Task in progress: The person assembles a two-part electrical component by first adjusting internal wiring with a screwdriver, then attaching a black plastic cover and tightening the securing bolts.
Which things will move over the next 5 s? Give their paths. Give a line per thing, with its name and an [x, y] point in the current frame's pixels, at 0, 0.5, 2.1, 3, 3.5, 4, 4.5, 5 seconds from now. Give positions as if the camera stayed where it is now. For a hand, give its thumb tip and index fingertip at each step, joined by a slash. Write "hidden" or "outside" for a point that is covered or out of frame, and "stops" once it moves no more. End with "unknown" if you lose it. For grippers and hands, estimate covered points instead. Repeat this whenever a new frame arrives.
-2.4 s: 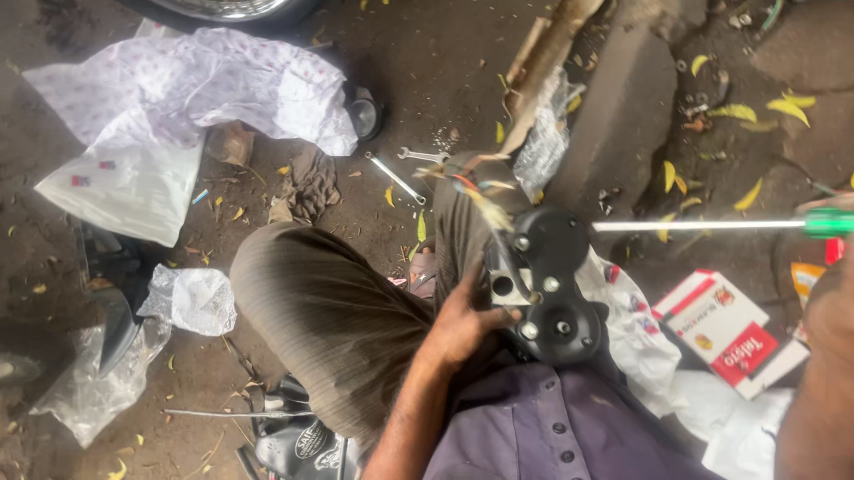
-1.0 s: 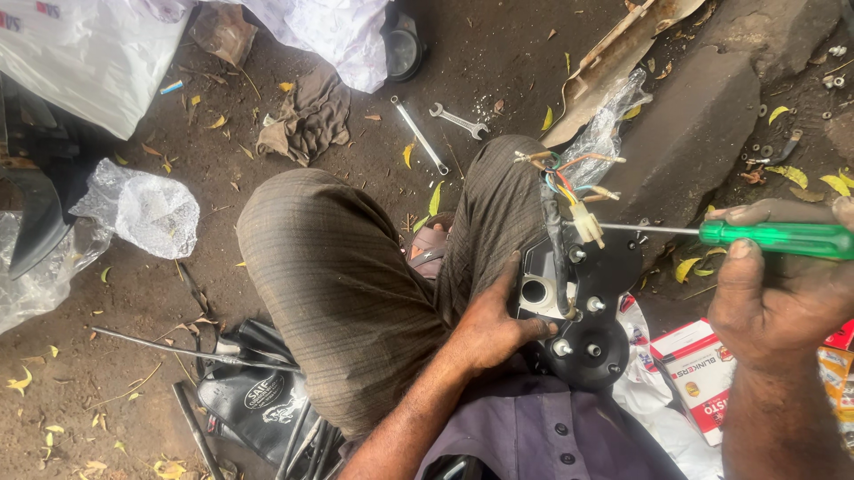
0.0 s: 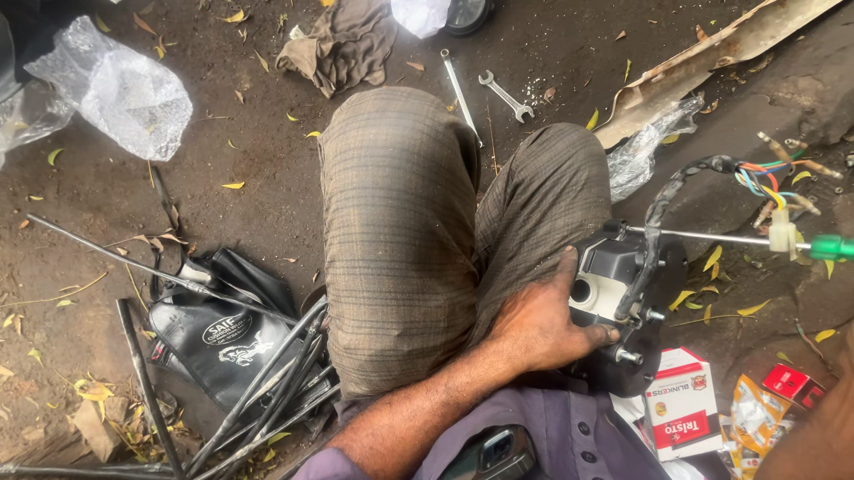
green-handled screwdriver: [801, 247] [806, 247] [793, 242] [764, 355] [751, 401] [747, 409] [743, 421] [731, 414]
left hand: [610, 339]/[561, 249] [608, 339]/[561, 250] [602, 337]/[582, 245] [594, 309]/[577, 252] [579, 380]/[588, 286] [575, 374]/[588, 288] [573, 372]/[586, 290] [574, 366]/[590, 291]

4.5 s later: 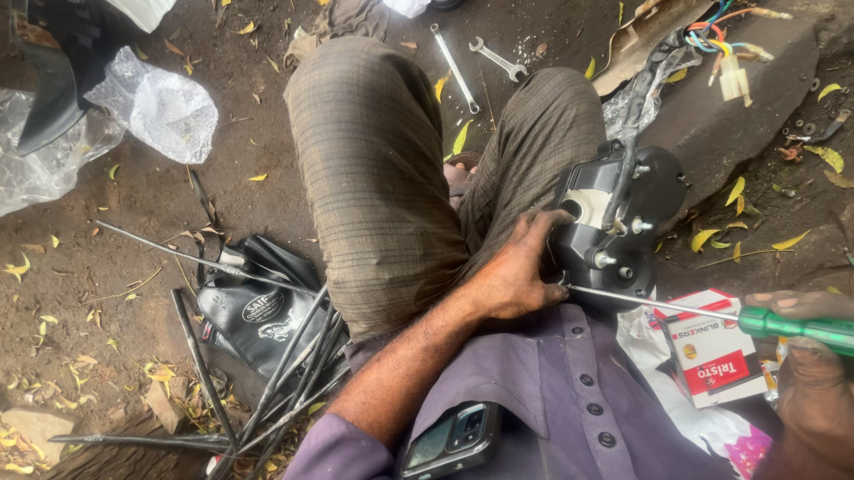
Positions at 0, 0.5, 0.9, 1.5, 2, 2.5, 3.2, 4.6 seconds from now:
green-handled screwdriver: [741, 319] [735, 321] [733, 324] [708, 339] [716, 318] [701, 322] [699, 321] [645, 332]
left hand: [564, 296]/[570, 215] [565, 290]/[573, 214] [553, 292]/[573, 212] [543, 286]/[573, 205] [551, 288]/[574, 206] [551, 288]/[572, 205] [549, 286]/[572, 204] [589, 274]/[548, 213]
right hand: [800, 335]/[790, 322] [793, 336]/[789, 313] [773, 348]/[760, 324] [745, 365]/[747, 338] [755, 353]/[771, 320] [752, 357]/[818, 304] [746, 343]/[800, 312] [670, 380]/[697, 360]

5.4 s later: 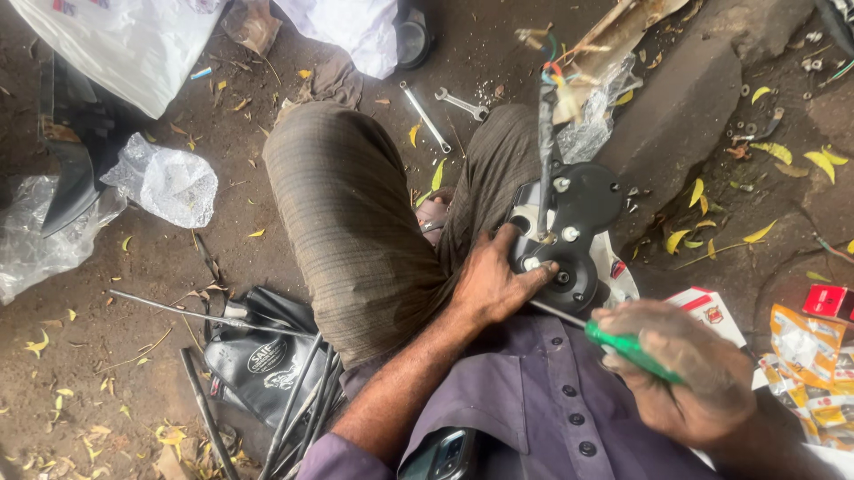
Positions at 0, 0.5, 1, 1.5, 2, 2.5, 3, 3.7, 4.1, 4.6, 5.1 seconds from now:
black twin-dial meter housing with wire harness: [566, 236] [564, 240] [553, 237] [592, 254] [584, 247] [584, 250] [584, 256] [583, 255] [582, 254] [599, 267] [591, 262]
green-handled screwdriver: [595, 331] [627, 237] [574, 215] [662, 211] [607, 183] [646, 226] [647, 249] [658, 263] [650, 267] [667, 254] [662, 258]
left hand: [554, 272]/[519, 231] [535, 244]/[518, 191] [512, 223]/[499, 204] [538, 196]/[547, 195] [538, 174]/[530, 183] [595, 205]/[560, 161] [605, 212]/[573, 172] [612, 272]/[552, 181] [618, 274]/[554, 179] [585, 269]/[594, 205] [581, 267]/[561, 194]
right hand: [617, 363]/[644, 337] [601, 247]/[599, 211] [554, 232]/[549, 187] [645, 228]/[623, 186] [594, 196]/[564, 185] [630, 229]/[606, 208] [627, 254]/[612, 220] [641, 280]/[617, 226] [637, 279]/[618, 230] [666, 265]/[624, 225] [671, 246]/[631, 247]

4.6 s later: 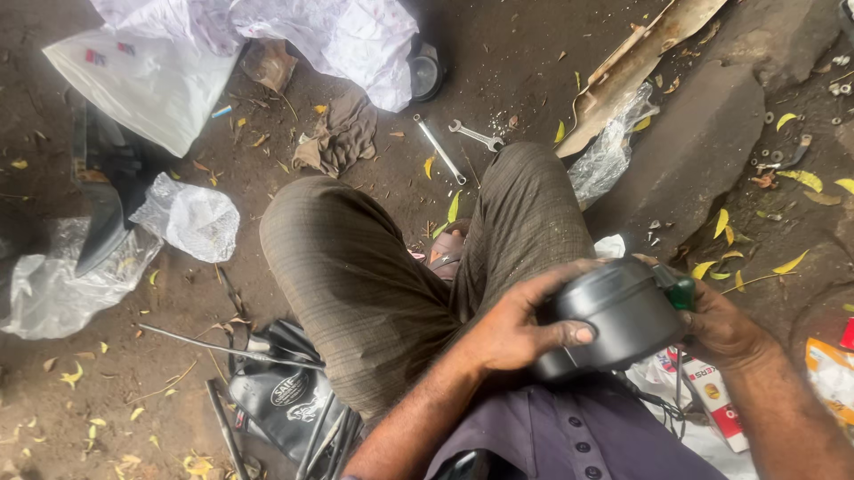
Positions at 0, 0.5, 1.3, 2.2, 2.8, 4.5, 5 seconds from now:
black twin-dial meter housing with wire harness: [607, 320] [600, 311] [590, 300] [569, 304] [564, 304] [564, 260] [575, 289]
green-handled screwdriver: [681, 300] [676, 303] [654, 308] [638, 307] [638, 255] hidden [594, 241]
left hand: [588, 337]/[598, 264] [586, 327]/[566, 245] [541, 276]/[547, 257] [590, 309]/[506, 230] [572, 291]/[506, 235] [583, 259]/[550, 227] [577, 266]/[556, 249]
right hand: [680, 313]/[636, 266] [685, 293]/[644, 287] [664, 233]/[625, 244] [634, 237]/[603, 261] [604, 264]/[611, 251] unknown

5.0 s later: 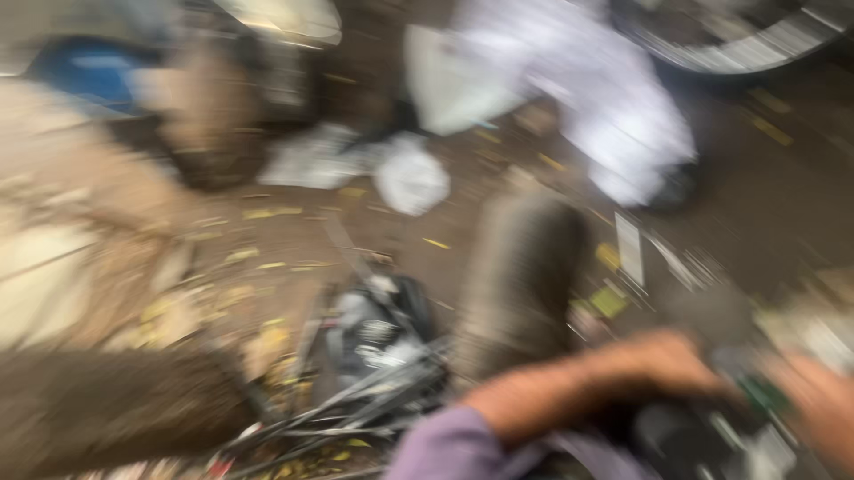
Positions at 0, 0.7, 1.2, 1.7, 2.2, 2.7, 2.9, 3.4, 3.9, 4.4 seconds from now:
black twin-dial meter housing with wire harness: [707, 420] [712, 424] [705, 338] [587, 228] [574, 193] [616, 181] [667, 227] [678, 382] [671, 413] [652, 410]
green-handled screwdriver: [761, 393] [838, 432] [718, 256] [655, 222] [652, 173] [641, 171] [697, 268] [692, 305] [737, 309] [708, 313]
white floral-print cloth: [587, 80] [587, 80] [587, 80] [647, 46] [646, 29] [623, 124] stops
left hand: [735, 397]/[705, 377] [735, 415]/[715, 349] [710, 351]/[663, 277] [555, 201]/[489, 200] [576, 179]/[512, 174] [626, 184]/[568, 159] [661, 210]/[622, 181] [688, 357]/[677, 293] [693, 387]/[670, 331] [665, 346]/[674, 341]
right hand: [747, 358]/[735, 316] [801, 413]/[790, 390] [684, 258]/[681, 249] [630, 215]/[625, 200] [635, 164]/[644, 161] [639, 182]/[644, 183] [687, 273]/[686, 270] [698, 320]/[699, 308] [707, 306]/[703, 304] [687, 309]/[687, 306]

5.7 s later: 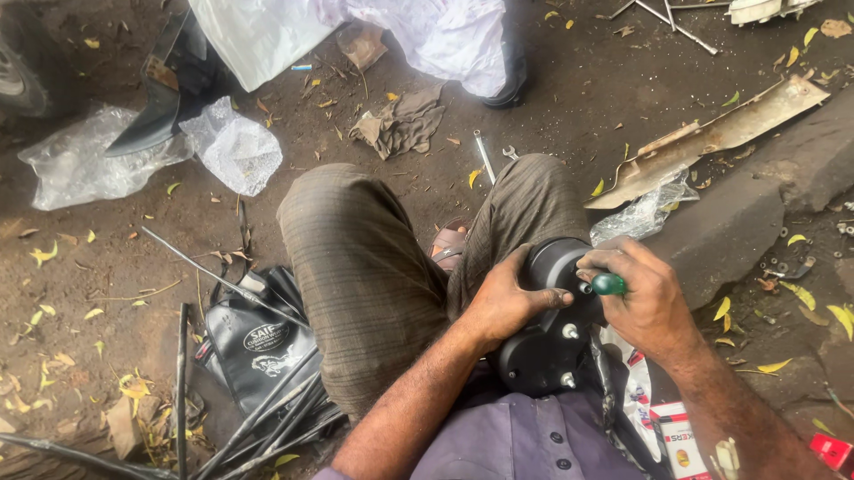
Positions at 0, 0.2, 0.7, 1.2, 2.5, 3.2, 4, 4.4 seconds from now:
green-handled screwdriver: [604, 285] [604, 284] [599, 292] [796, 276] [734, 245] [676, 261] stops
left hand: [568, 301]/[535, 245] [570, 302]/[530, 244] [569, 300]/[529, 245] [553, 285]/[527, 231] [561, 283]/[566, 241] [559, 278]/[564, 238] [560, 280]/[565, 237] [556, 277]/[515, 229]
right hand: [593, 275]/[586, 261] [589, 272]/[588, 259] [585, 273]/[583, 259] [811, 247]/[789, 229] outside/[735, 241] [709, 274]/[717, 228] [685, 267]/[721, 220] [694, 269]/[742, 218]

